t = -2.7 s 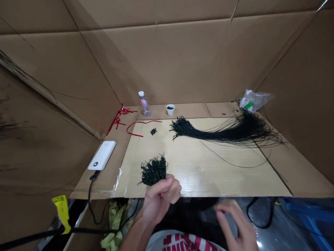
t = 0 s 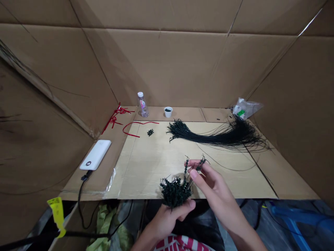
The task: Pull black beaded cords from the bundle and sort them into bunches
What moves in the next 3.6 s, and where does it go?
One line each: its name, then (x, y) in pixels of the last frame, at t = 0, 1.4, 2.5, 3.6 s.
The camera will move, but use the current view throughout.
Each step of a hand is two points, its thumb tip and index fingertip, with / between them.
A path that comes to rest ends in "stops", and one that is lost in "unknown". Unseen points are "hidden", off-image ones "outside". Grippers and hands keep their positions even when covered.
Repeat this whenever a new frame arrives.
left hand: (194, 200)/(178, 215) (193, 204)/(181, 218) stops
right hand: (190, 170)/(186, 166) (212, 156)/(176, 168) (187, 165)/(180, 171) (192, 163)/(187, 178)

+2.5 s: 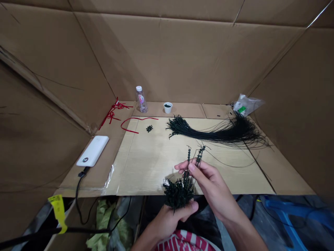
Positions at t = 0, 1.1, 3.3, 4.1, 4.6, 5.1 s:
bunch of black beaded cords: (180, 192) (180, 193) (163, 182) (167, 177) (166, 178) (164, 177)
left hand: (196, 203)/(182, 217) (196, 201)/(182, 216) (179, 188)/(167, 197) unknown
right hand: (189, 163)/(181, 168) (194, 161)/(188, 176) unknown

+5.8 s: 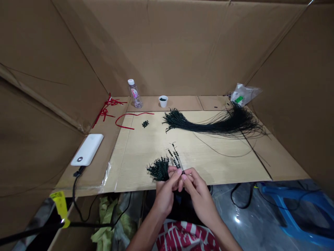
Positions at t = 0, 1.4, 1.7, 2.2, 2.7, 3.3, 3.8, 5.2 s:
bunch of black beaded cords: (161, 170) (160, 168) (161, 167) (165, 171) (163, 164) (166, 166) (162, 162) (161, 164)
left hand: (182, 169)/(179, 175) (176, 164)/(179, 172) (174, 164)/(181, 165) (185, 171)/(187, 176) (181, 164)/(179, 174) (184, 166)/(188, 173) (179, 160)/(183, 166) (179, 162)/(183, 167)
right hand: (183, 174)/(182, 181) (181, 182)/(176, 181) (181, 180)/(176, 183) (182, 176)/(177, 182) (184, 182)/(177, 190) (186, 183)/(180, 189) (189, 195)/(183, 199) (191, 204)/(186, 209)

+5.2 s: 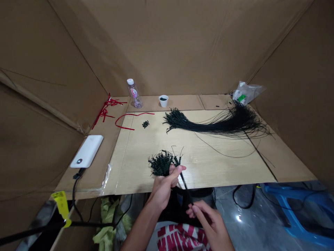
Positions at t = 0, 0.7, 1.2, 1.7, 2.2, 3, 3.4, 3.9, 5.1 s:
bunch of black beaded cords: (162, 166) (162, 166) (165, 168) (167, 169) (168, 167) (166, 167) (165, 167) (163, 166) (170, 168)
left hand: (181, 165)/(184, 169) (183, 165)/(185, 171) (188, 169)/(182, 178) (193, 170)/(184, 177) (195, 169)/(181, 183) (192, 168)/(176, 179) (190, 166)/(173, 178) (187, 166)/(173, 177) (192, 172)/(191, 177)
right hand: (193, 208)/(188, 212) (192, 204)/(189, 212) (195, 190)/(191, 184) (194, 183)/(192, 188) (194, 179)/(193, 185) (196, 181)/(193, 189) (194, 186)/(193, 193) (196, 197)/(195, 202) (199, 179)/(195, 184)

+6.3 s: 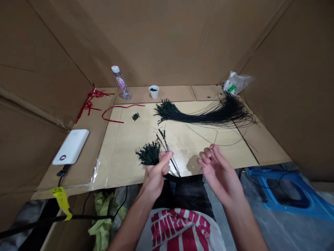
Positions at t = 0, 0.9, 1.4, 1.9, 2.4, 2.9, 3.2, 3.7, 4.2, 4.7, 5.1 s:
bunch of black beaded cords: (150, 155) (148, 156) (155, 163) (160, 164) (161, 165) (160, 165) (160, 166) stops
single thin black cord: (208, 159) (213, 161) (189, 151) (189, 154) (192, 156) (194, 159) stops
left hand: (174, 152)/(166, 160) (173, 153)/(165, 164) (183, 163)/(177, 172) (185, 167)/(182, 171) (186, 169)/(186, 169) (185, 168)/(185, 171) (185, 169)/(185, 171) (183, 170)/(183, 173) (182, 168)/(180, 175) (182, 168)/(181, 175) (182, 169)/(183, 171)
right hand: (213, 146)/(212, 149) (227, 140)/(226, 143) (182, 154)/(179, 155) (178, 159)/(179, 161) (181, 158)/(184, 162) (180, 161)/(181, 164) (180, 162)/(179, 165) (181, 161)/(180, 164) stops

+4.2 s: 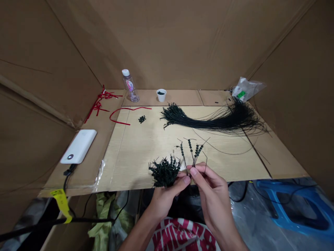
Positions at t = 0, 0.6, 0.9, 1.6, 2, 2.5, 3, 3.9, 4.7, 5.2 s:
bunch of black beaded cords: (165, 173) (165, 174) (165, 174) (166, 175) (167, 176) (178, 185) (173, 180) (167, 171) (159, 167) (148, 163)
single thin black cord: (206, 168) (205, 170) (205, 170) (205, 169) (208, 168) (210, 165) (207, 165) (201, 164) (248, 166) hidden
left hand: (190, 177)/(187, 183) (190, 178)/(188, 183) (190, 178)/(191, 179) (190, 181)/(190, 179) (189, 182)/(191, 180) (198, 189)/(193, 181) unknown
right hand: (191, 169)/(190, 169) (191, 170)/(189, 171) (191, 170)/(190, 171) (191, 171)/(188, 171) (194, 171)/(192, 173) (199, 171)/(198, 171) (195, 171)/(194, 173) (199, 166)/(190, 164) (287, 140)/(273, 136) unknown

